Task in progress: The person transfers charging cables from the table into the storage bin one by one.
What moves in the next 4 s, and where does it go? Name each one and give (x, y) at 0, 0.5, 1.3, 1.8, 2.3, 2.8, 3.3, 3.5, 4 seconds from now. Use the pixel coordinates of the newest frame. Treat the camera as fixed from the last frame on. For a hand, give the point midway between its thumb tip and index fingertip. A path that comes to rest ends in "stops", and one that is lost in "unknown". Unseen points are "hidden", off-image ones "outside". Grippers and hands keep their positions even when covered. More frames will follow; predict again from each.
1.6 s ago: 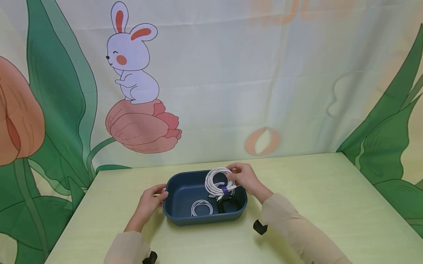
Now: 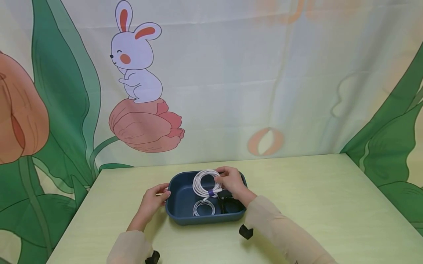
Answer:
large coiled white cable with purple strap: (208, 184) (203, 185) (198, 186) (193, 188) (191, 187) (189, 189) stops
right hand: (210, 170) (206, 171) (202, 172) (199, 174) (195, 174) (194, 175) stops

